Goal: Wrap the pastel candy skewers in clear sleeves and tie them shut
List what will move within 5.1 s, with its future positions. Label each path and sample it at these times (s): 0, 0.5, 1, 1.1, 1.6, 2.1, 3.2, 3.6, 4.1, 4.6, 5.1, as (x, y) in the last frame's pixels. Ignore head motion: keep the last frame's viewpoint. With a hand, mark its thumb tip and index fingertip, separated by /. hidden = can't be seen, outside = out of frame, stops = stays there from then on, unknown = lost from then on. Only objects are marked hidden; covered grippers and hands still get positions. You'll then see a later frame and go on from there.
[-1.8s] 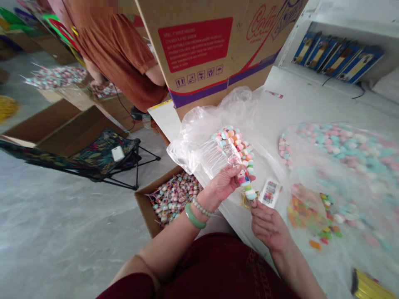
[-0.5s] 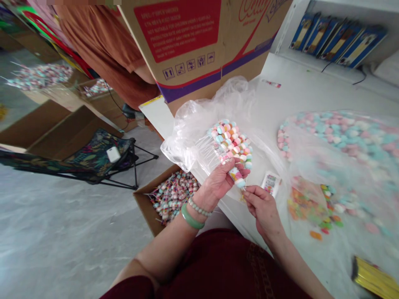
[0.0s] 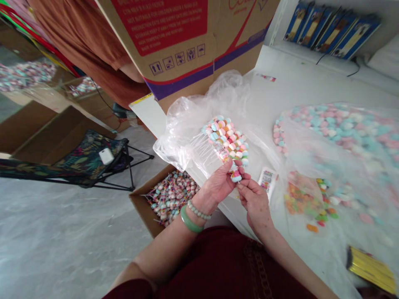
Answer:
pastel marshmallow skewer: (235, 171) (231, 171) (233, 171) (230, 173) (229, 175) (232, 172) (222, 168) (220, 178) (239, 187) (228, 171) (235, 167)
clear printed sleeve: (232, 164) (227, 167) (229, 167) (226, 168) (225, 170) (229, 170) (222, 168) (220, 178) (239, 187) (228, 171) (235, 167)
left hand: (233, 158)/(239, 162) (227, 154)/(228, 158) (228, 156)/(229, 162) (229, 157)/(230, 161) (231, 163)/(230, 166) (232, 164)/(235, 165) (237, 180)/(241, 184) (236, 187)/(242, 188) (240, 205)/(237, 216) (221, 185)/(219, 189) (231, 182)/(230, 185)
right hand: (239, 185)/(240, 189) (239, 186)/(240, 192) (241, 188)/(241, 194) (239, 189)/(239, 195) (239, 189)/(239, 195) (241, 188)/(239, 193) (242, 194)/(236, 195) (231, 195)/(230, 200) (236, 193)/(237, 189) (245, 183)/(242, 187) (258, 180)/(255, 180)

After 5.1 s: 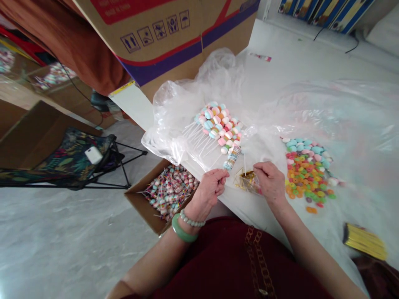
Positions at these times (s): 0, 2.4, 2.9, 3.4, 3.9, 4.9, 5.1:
pastel marshmallow skewer: (232, 157) (204, 212) (175, 212) hidden hidden hidden hidden
clear printed sleeve: (232, 157) (204, 212) (175, 212) hidden hidden hidden hidden
gold twist tie: (250, 173) (214, 186) (191, 209) hidden hidden hidden hidden
pastel marshmallow skewer: (241, 142) (241, 142) (241, 142) (241, 142) (241, 142) (264, 152) (268, 160)
clear printed sleeve: hidden hidden (262, 176) (262, 174) (251, 178) (254, 171) (252, 165)
left hand: (229, 173)/(228, 176) (204, 185)/(223, 203) unknown
right hand: (257, 168)/(253, 169) (216, 190)/(217, 195) (212, 197)/(210, 204) (276, 167)/(269, 166) (259, 171)/(254, 172) (285, 170)/(283, 172) (287, 178)/(286, 180)

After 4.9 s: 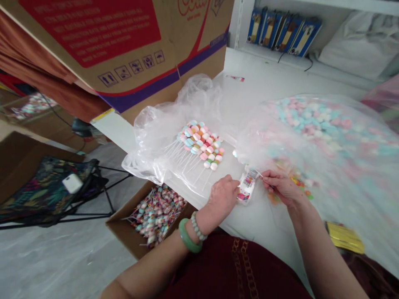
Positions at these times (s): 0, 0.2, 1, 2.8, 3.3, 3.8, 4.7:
pastel marshmallow skewer: (245, 164) (248, 171) (230, 178) (226, 165) hidden hidden (219, 181)
clear printed sleeve: (233, 184) (229, 179) (227, 182) (218, 186) hidden hidden (184, 173)
left hand: (237, 188)/(239, 193) (229, 165)/(232, 167) (226, 165)/(228, 163) (222, 175)/(222, 178) unknown
right hand: (263, 179)/(263, 180) (265, 187)/(265, 189) (241, 192)/(243, 198) (227, 180)/(235, 183) unknown

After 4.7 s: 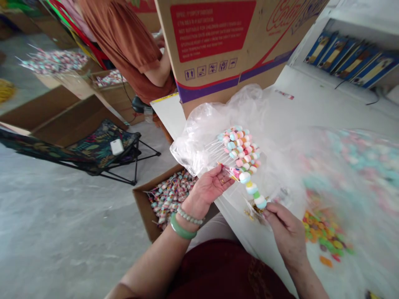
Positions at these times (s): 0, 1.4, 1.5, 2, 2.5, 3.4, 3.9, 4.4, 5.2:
pastel marshmallow skewer: (252, 190) hidden hidden hidden (183, 189) (225, 181) (256, 189) (271, 203) (263, 196)
clear printed sleeve: (232, 173) hidden hidden hidden (164, 173) (216, 164) (252, 177) (269, 190) (261, 184)

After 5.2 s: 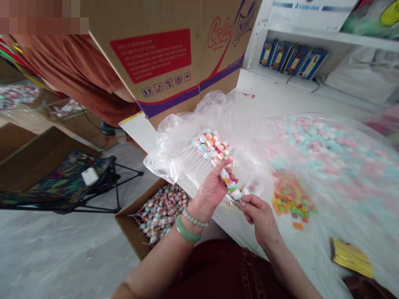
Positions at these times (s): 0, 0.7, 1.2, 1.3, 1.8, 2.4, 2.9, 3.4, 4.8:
pastel marshmallow skewer: (231, 184) (229, 182) (228, 179) (226, 178) (223, 175) (214, 178) (200, 198) (210, 189) (232, 178)
clear printed sleeve: (226, 175) (226, 177) (226, 175) (224, 175) (223, 175) (214, 178) (200, 198) (210, 189) (232, 178)
left hand: (227, 162)/(230, 162) (226, 166)/(229, 171) (225, 168)/(228, 169) (224, 166)/(225, 166) (238, 184)/(235, 183) (227, 183)/(230, 190) (217, 210)/(219, 213) (227, 197)/(232, 197) (229, 192)/(228, 198)
right hand: (239, 202)/(240, 204) (239, 198)/(237, 202) (238, 195)/(237, 197) (237, 195)/(236, 198) (239, 194)/(235, 189) (228, 204)/(223, 198) (225, 209)/(228, 221) (224, 208)/(220, 207) (253, 196)/(248, 197)

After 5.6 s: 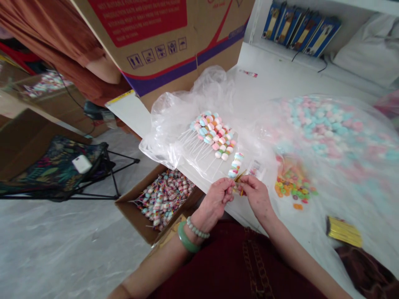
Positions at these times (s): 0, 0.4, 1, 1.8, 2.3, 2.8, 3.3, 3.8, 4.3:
pastel marshmallow skewer: (236, 165) (235, 165) (242, 164) (248, 169) (258, 199) (239, 169) (213, 199) hidden hidden
clear printed sleeve: (236, 165) (235, 165) (242, 164) (248, 169) (258, 199) (239, 169) (213, 199) hidden hidden
gold twist tie: (238, 179) (233, 181) (236, 184) (235, 179) (236, 201) (232, 193) (227, 186) hidden hidden
left hand: (234, 179)/(234, 186) (234, 178)/(233, 189) (239, 176)/(233, 185) (240, 181)/(235, 189) (241, 200)/(238, 207) (230, 180)/(237, 181) (222, 192)/(227, 200) unknown
right hand: (243, 184)/(238, 186) (235, 187)/(230, 187) (238, 187)/(239, 188) (239, 184)/(235, 177) (240, 202)/(234, 194) (238, 175)/(234, 185) (228, 188)/(231, 196) (214, 200)/(212, 203) (233, 136)/(228, 133)

